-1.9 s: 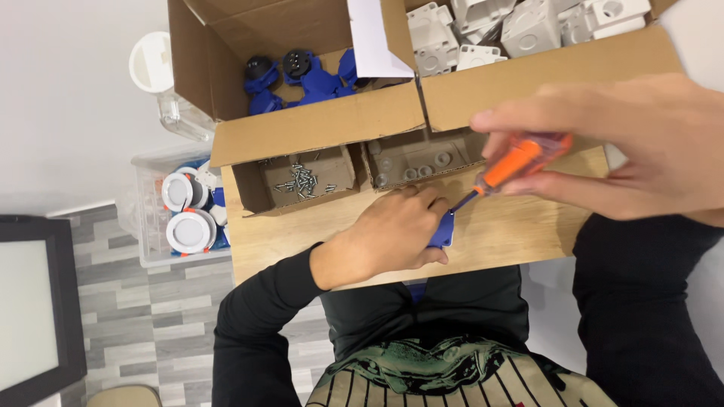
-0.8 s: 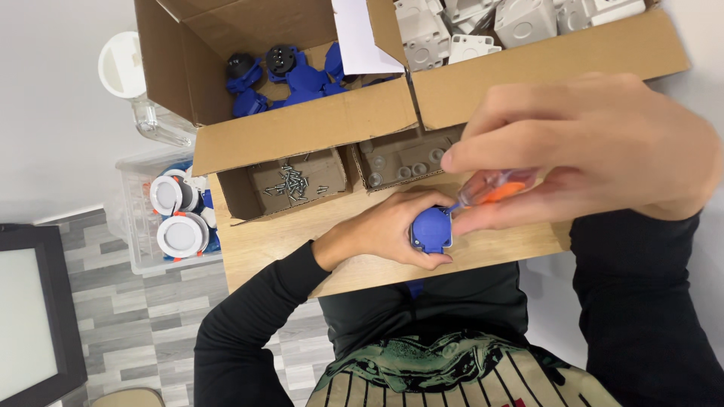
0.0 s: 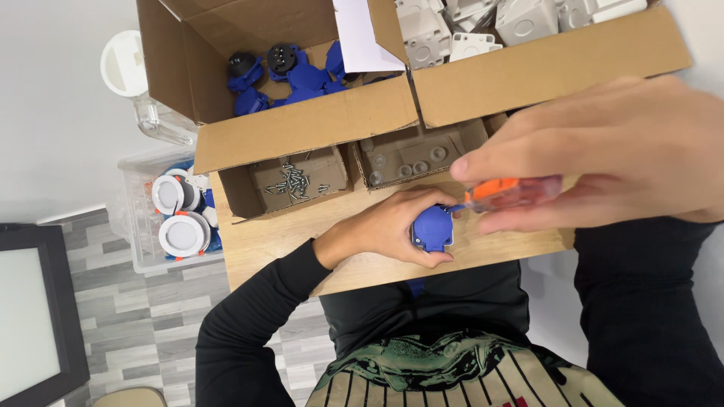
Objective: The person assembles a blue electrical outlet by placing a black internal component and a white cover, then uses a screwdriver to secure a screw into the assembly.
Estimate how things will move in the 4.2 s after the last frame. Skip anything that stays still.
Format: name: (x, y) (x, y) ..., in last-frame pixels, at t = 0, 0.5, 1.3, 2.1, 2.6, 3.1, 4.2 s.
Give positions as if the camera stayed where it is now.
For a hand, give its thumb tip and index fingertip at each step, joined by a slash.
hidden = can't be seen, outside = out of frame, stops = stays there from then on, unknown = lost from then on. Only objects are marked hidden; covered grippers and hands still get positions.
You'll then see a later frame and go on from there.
orange-handled screwdriver: (496, 196) (483, 194) (463, 201) (477, 199) (483, 199) (474, 208) (467, 207)
right hand: (493, 223)/(458, 173) (511, 214)/(443, 167) (429, 238)/(487, 178) (455, 244)/(487, 191) (510, 198)/(440, 183) (450, 247)/(473, 200) (451, 229)/(445, 191)

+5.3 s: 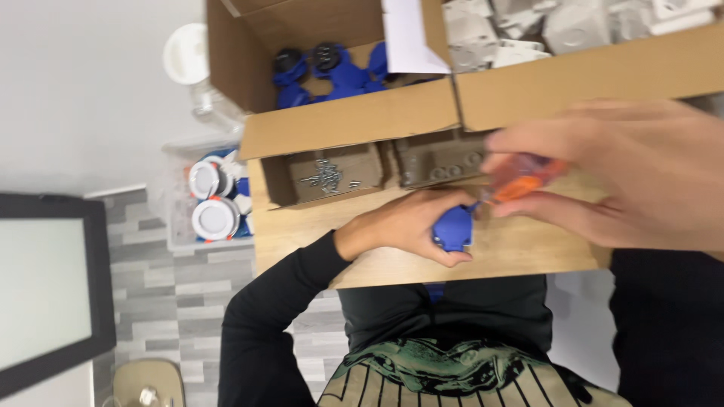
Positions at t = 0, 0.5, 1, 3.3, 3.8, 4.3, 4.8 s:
orange-handled screwdriver: (511, 184) (496, 141) (370, 167) hidden hidden hidden (593, 213)
white outlet box with blue lid: (452, 228) (450, 233) (450, 241) (449, 243) (449, 243) (449, 243) (458, 244)
small silver screw: hidden hidden hidden (389, 126) (389, 114) (463, 197) (503, 243)
left hand: (464, 262)/(474, 211) (465, 264)/(469, 215) (468, 263)/(466, 220) (390, 134)/(389, 128) (388, 119)/(383, 113) (449, 222)/(462, 152) (424, 245)/(462, 235)
right hand: (508, 221)/(489, 166) (519, 152)/(500, 115) (390, 183)/(378, 160) unknown

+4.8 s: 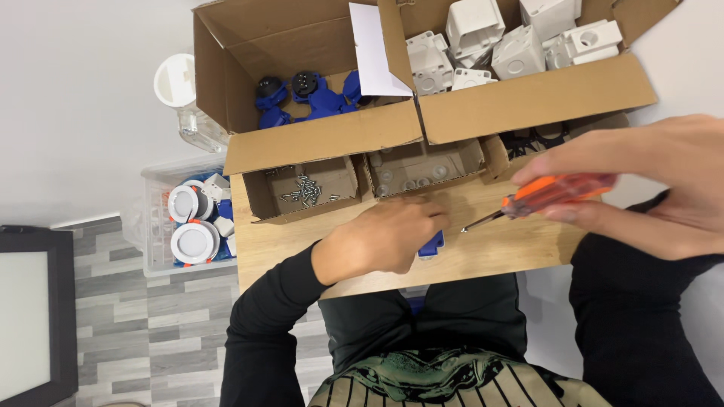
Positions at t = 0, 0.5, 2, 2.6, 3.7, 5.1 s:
orange-handled screwdriver: (534, 198) (514, 198) (481, 195) (486, 194) (489, 209) (498, 220)
small silver screw: (464, 230) (444, 227) hidden hidden hidden hidden
left hand: (400, 245)/(434, 234) (422, 241)/(424, 220) (415, 251)/(423, 231) (416, 255)/(422, 232) (418, 257)/(426, 232) (416, 255)/(433, 229)
right hand: (556, 204)/(515, 174) (530, 214)/(497, 173) (482, 217)/(458, 174) (524, 199)/(458, 163) (524, 211)/(462, 204) (522, 237)/(471, 203)

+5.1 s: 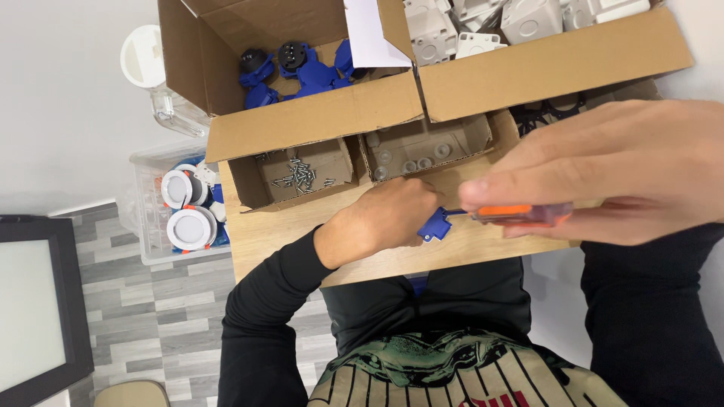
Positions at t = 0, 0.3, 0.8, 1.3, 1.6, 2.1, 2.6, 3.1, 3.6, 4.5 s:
orange-handled screwdriver: (503, 213) (495, 209) (491, 196) (487, 194) (484, 200) (491, 200) (504, 208) (485, 194) (504, 237) (689, 82)
right hand: (530, 229)/(472, 195) (465, 247)/(464, 189) (527, 195)/(446, 175) (465, 217)/(470, 174) (497, 217)/(452, 190) (466, 231)/(478, 188) (549, 219)/(455, 193) (462, 229)/(469, 177) (520, 232)/(441, 225) (660, 118)/(634, 36)

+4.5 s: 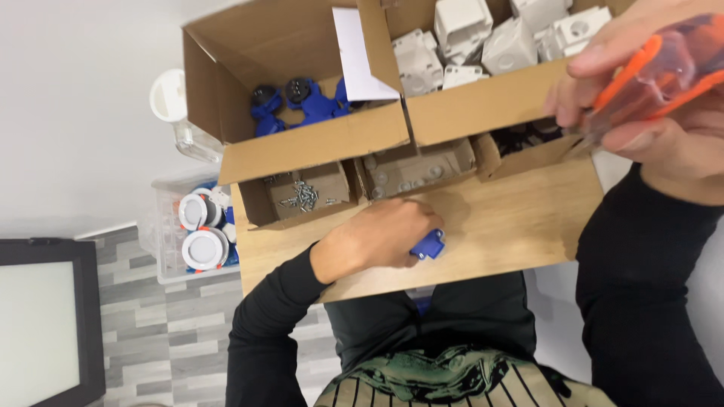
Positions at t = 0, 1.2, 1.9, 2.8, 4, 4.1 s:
orange-handled screwdriver: (628, 96) (505, 170) (508, 155) (510, 166) (498, 178) (493, 162)
white outlet box with blue lid: (427, 243) (368, 149) (384, 147) (381, 148) (360, 162) (368, 156)
left hand: (411, 254)/(429, 234) (381, 226)/(342, 82) (375, 175)/(352, 126) (386, 190)/(336, 103) (384, 221)/(341, 122) (394, 214)/(355, 142)
right hand: (608, 128)/(580, 60) (442, 152)/(417, 122) (432, 185)/(451, 82) (429, 194)/(450, 85) (425, 206)/(431, 124) (430, 238)/(429, 83)

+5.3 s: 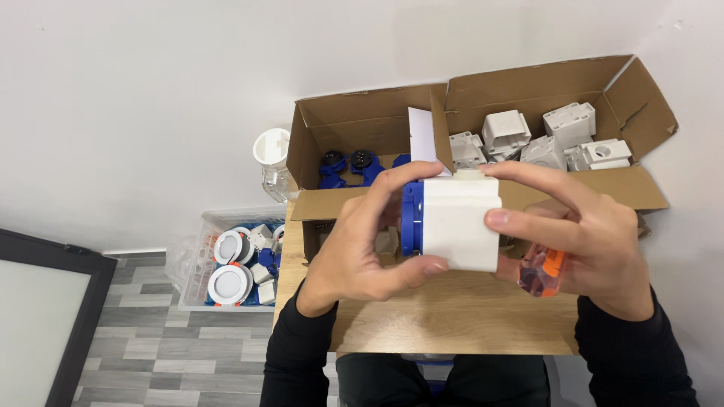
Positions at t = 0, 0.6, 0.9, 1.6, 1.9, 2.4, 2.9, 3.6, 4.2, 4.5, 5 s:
orange-handled screwdriver: (545, 267) (523, 213) (552, 236) (609, 260) (516, 299) (511, 289) (516, 292) stops
white outlet box with blue lid: (451, 219) (406, 171) (278, 164) (231, 246) (261, 249) (268, 248) hidden hidden hidden hidden hidden
blue socket with black insert: (403, 163) (403, 163) (403, 163) (403, 163) (403, 163) (403, 163) (403, 163) (392, 159) (310, 207) (384, 288) (440, 325)
left hand: (444, 262)/(437, 171) (406, 203)/(389, 143) (300, 182)/(259, 141) (249, 243)/(229, 235) (279, 249)/(262, 239) (263, 220)/(254, 214) (372, 149)/(368, 135) (390, 176)/(401, 143) (323, 227)/(318, 186) (403, 315)/(391, 274) (458, 354)/(442, 306)
right hand: (482, 246)/(493, 220) (511, 239)/(521, 174) (530, 252)/(535, 215) (594, 267)/(590, 263) (484, 291)/(483, 297) (496, 290)/(501, 282) (480, 305)/(480, 288) (481, 299)/(485, 287) (488, 292)/(491, 285) (502, 282)/(504, 279) (534, 232)/(538, 232)

